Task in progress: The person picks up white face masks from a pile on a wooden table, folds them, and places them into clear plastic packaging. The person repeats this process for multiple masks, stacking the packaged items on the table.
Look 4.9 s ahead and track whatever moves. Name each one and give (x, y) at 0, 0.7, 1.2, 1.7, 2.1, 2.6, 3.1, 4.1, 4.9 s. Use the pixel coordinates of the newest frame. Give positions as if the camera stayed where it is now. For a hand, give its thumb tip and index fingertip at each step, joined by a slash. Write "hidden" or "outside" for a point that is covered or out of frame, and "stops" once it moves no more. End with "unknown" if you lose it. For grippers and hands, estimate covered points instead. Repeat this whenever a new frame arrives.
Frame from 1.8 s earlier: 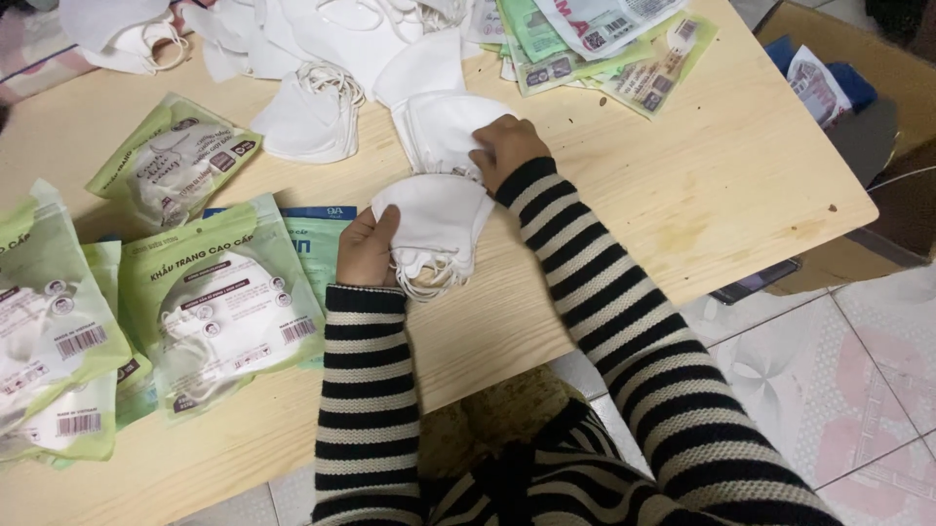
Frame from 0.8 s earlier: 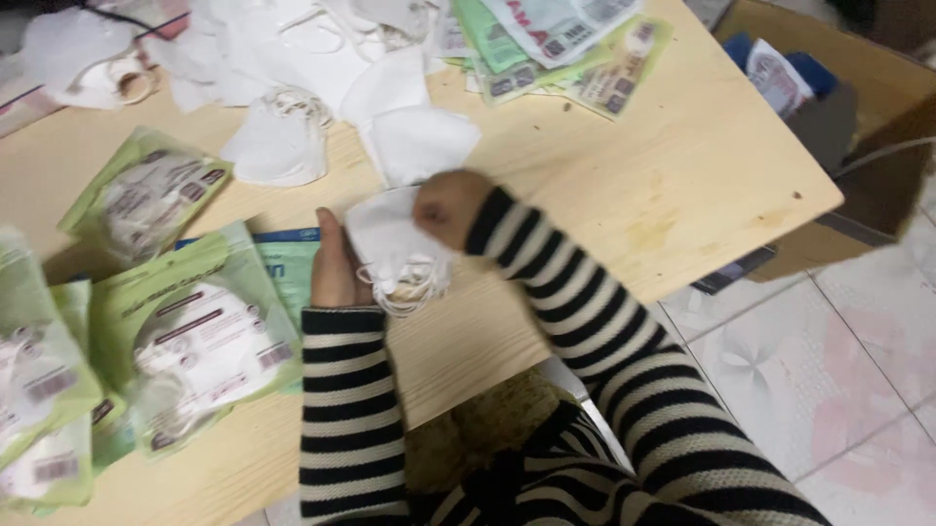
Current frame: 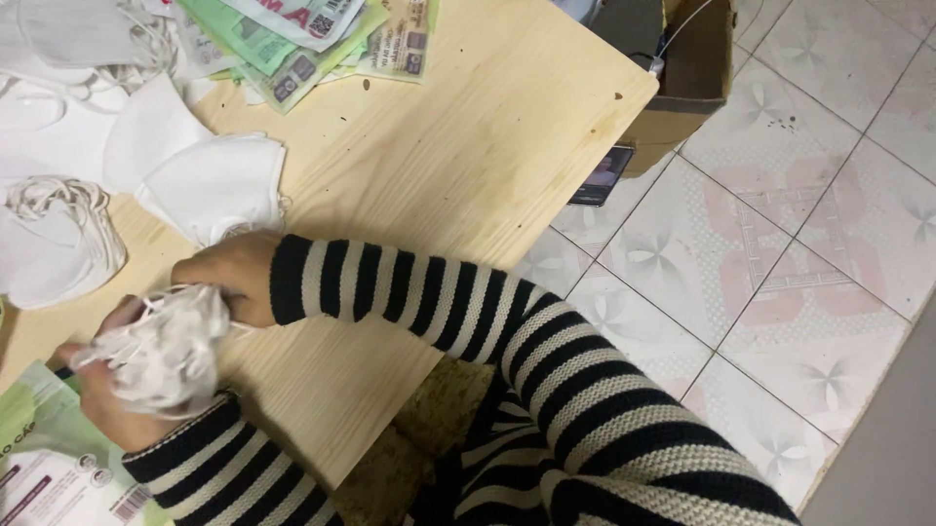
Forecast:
stack of white face masks: (164, 348) (186, 321) (195, 305) (207, 309) (225, 290) (155, 291) (179, 371) (197, 353) (197, 351)
left hand: (53, 360)/(129, 292) (70, 319)/(127, 269) (107, 341)/(143, 290) (128, 273)/(186, 263) (179, 298)/(161, 283) (81, 335)/(64, 308) (53, 353)/(146, 297) (94, 339)/(174, 294) (96, 329)/(174, 288)
right hand: (217, 315)/(193, 301) (243, 320)/(184, 275) (286, 289)/(242, 259) (206, 283)/(171, 277) (208, 176)/(181, 164) (170, 294)/(158, 265) (193, 382)/(152, 358) (200, 382)/(180, 356) (200, 379)/(167, 353)

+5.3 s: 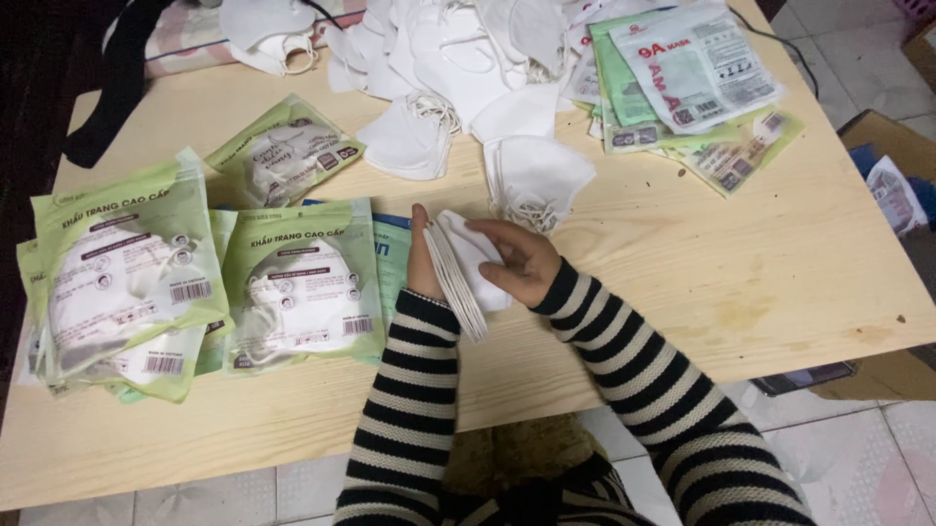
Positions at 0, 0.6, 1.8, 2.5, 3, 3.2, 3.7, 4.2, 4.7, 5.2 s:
stack of white face masks: (464, 267) (465, 269) (464, 265) (465, 263) (470, 264) (469, 263) (470, 266) (471, 264) (478, 238) (475, 202)
left hand: (414, 202)/(460, 210) (418, 204)/(460, 214) (422, 206)/(458, 217) (428, 202)/(459, 216) (430, 204)/(459, 219) (431, 204)/(460, 221) (433, 198)/(460, 214) (436, 200)/(453, 212) (434, 198)/(444, 214) (486, 222)/(463, 189)
right hand: (480, 263)/(468, 225) (471, 276)/(460, 253) (472, 289)/(463, 250) (474, 276)/(466, 236) (473, 286)/(468, 245) (480, 257)/(467, 227) (479, 252)/(465, 223) (471, 270)/(467, 235) (498, 228)/(506, 191) (520, 181)/(526, 163)

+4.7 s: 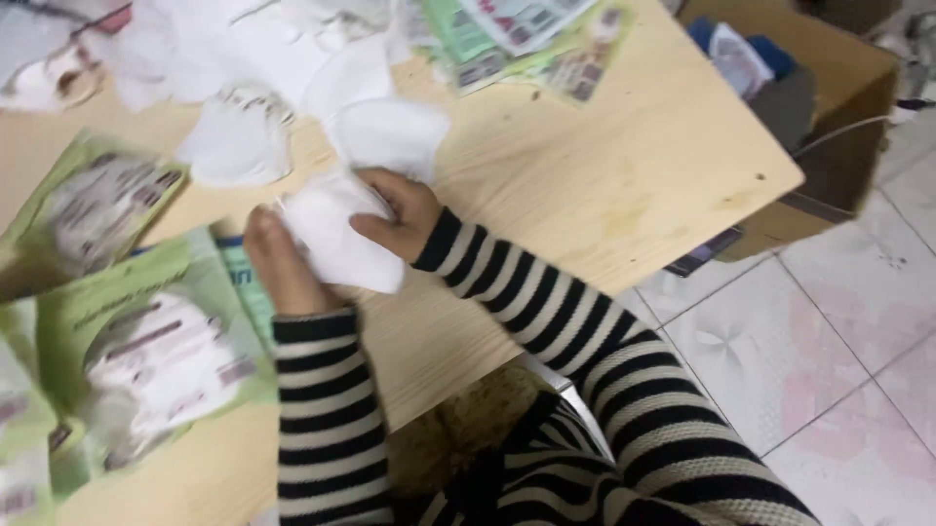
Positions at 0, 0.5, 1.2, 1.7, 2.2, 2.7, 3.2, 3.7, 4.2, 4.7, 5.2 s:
stack of white face masks: (339, 234) (321, 196) (293, 201) (259, 204) (312, 188) (438, 105) (459, 95) (490, 88) (479, 125) (476, 146) (473, 93)
white 9A mask pouch: (526, 15) (526, 15) (510, 6) (476, 121) (434, 194) (413, 204) (394, 197) (381, 186) (376, 196) (349, 199) (362, 221)
left hand: (269, 207)/(293, 219) (340, 214)/(305, 185) (316, 219)/(299, 205) (294, 221)/(256, 204) (334, 212)/(311, 189) (428, 254)/(375, 194) (374, 231)/(353, 208) (401, 263)/(396, 207) (419, 237)/(352, 196) (404, 219)/(359, 165) (401, 240)/(404, 238)
right hand: (354, 217)/(350, 174) (368, 156)/(368, 135) (491, 76)/(488, 59) (365, 150)/(354, 113) (348, 182)/(330, 174) (453, 113)/(455, 103) (477, 89)/(476, 80) (513, 81)/(505, 67) (492, 96)/(497, 94) (495, 147)/(507, 126) (475, 101)/(487, 74)

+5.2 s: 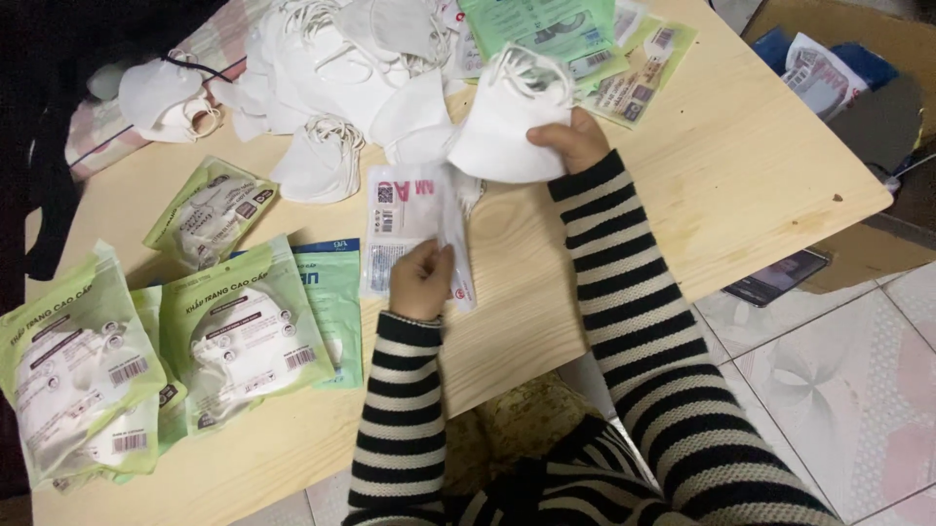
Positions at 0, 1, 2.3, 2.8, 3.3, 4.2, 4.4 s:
stack of white face masks: (512, 120) (490, 212) (506, 253) (486, 267) (466, 280) hidden hidden
white 9A mask pouch: (414, 234) (410, 234) (426, 211) (467, 254) (499, 271) (187, 179) (187, 179)
left hand: (449, 252)/(453, 251) (473, 249)/(447, 224) (481, 280)/(464, 226) (544, 298)/(544, 244) (429, 292)/(424, 267) (322, 201)/(292, 165) (393, 215)/(381, 200)
right hand: (512, 128)/(526, 102) (493, 228)/(503, 190) (494, 266)/(500, 251) (485, 245)/(478, 230) (490, 217)/(478, 206) (449, 163)/(461, 96) (447, 169)/(461, 101)

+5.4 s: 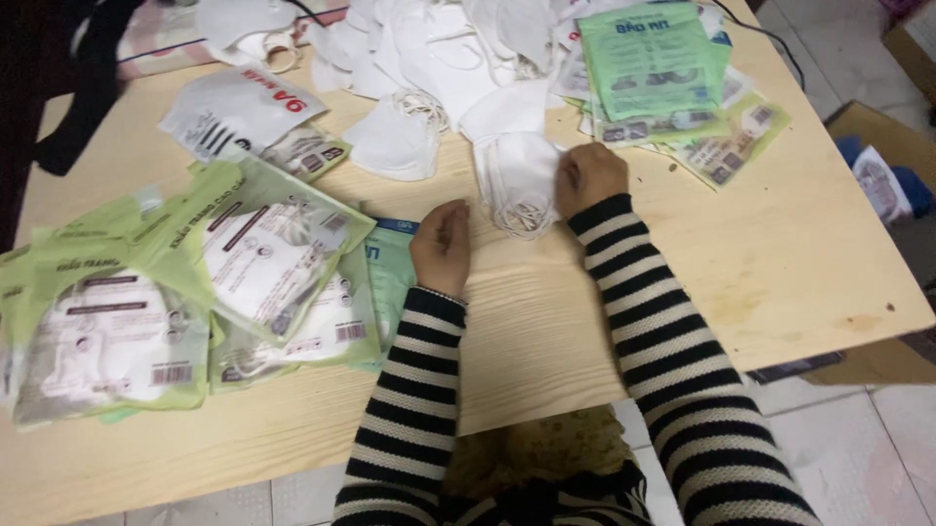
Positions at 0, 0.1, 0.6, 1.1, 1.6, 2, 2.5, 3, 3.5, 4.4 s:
small bunch of white face masks: hidden hidden (519, 191) (492, 232) (482, 238) (470, 234) (486, 226) (497, 232) (494, 233) (487, 225)
white face mask: hidden hidden hidden (518, 162) (515, 161) (532, 156) (491, 214) hidden hidden hidden
white face mask: hidden hidden hidden hidden hidden hidden (528, 149) (527, 157) (527, 158) (488, 215)
left hand: (460, 213)/(461, 204) (462, 213)/(465, 204) (464, 215)/(443, 183) (458, 216)/(457, 213) (450, 209)/(452, 213) (435, 211)/(437, 212) (447, 198)/(460, 194) (454, 205)/(465, 201) (454, 206)/(465, 204) (448, 203)/(456, 195)
right hand: (561, 172)/(565, 165) (561, 174)/(568, 139) (538, 211)/(534, 184) (533, 180)/(563, 134) (544, 171)/(547, 146) (568, 143)/(572, 144) (515, 194)/(516, 188) (552, 158)/(573, 130) (566, 156)/(570, 150) (533, 168)/(540, 165)

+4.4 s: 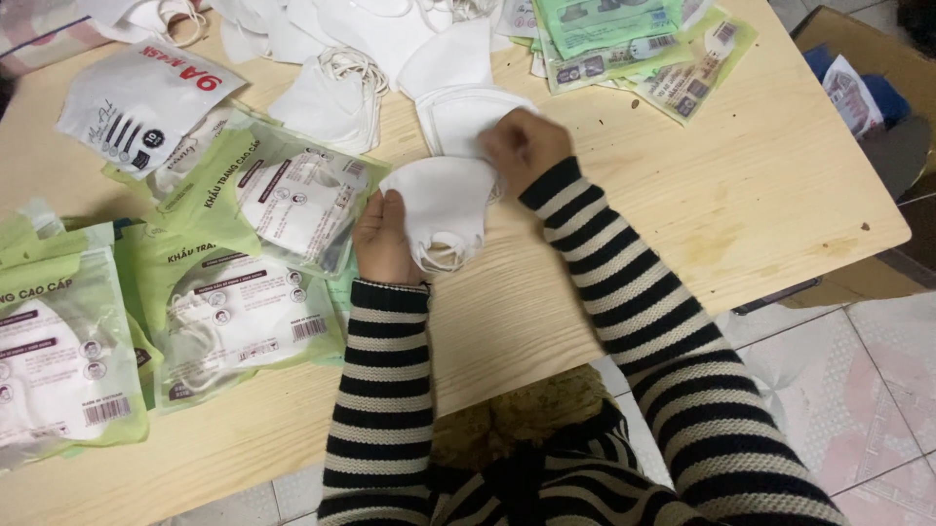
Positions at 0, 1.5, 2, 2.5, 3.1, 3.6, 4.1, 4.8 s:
white face mask: (468, 121) (440, 201) hidden hidden hidden hidden hidden hidden
white face mask: hidden (472, 121) (472, 121) (474, 121) (440, 195) hidden hidden hidden
white face mask: hidden hidden hidden hidden (467, 118) (467, 118) (467, 125) (482, 139)
left hand: (394, 191)/(402, 181) (380, 187)/(400, 178) (406, 196)/(415, 197) (402, 197)/(415, 189) (385, 190)/(394, 181) (404, 192)/(407, 180) stops
right hand: (481, 141)/(487, 137) (479, 175)/(481, 168) (500, 140)/(527, 83) (528, 97)/(526, 102) (483, 159)/(483, 155) (498, 133)/(514, 83) (514, 127)/(517, 106) (522, 108)/(524, 106)

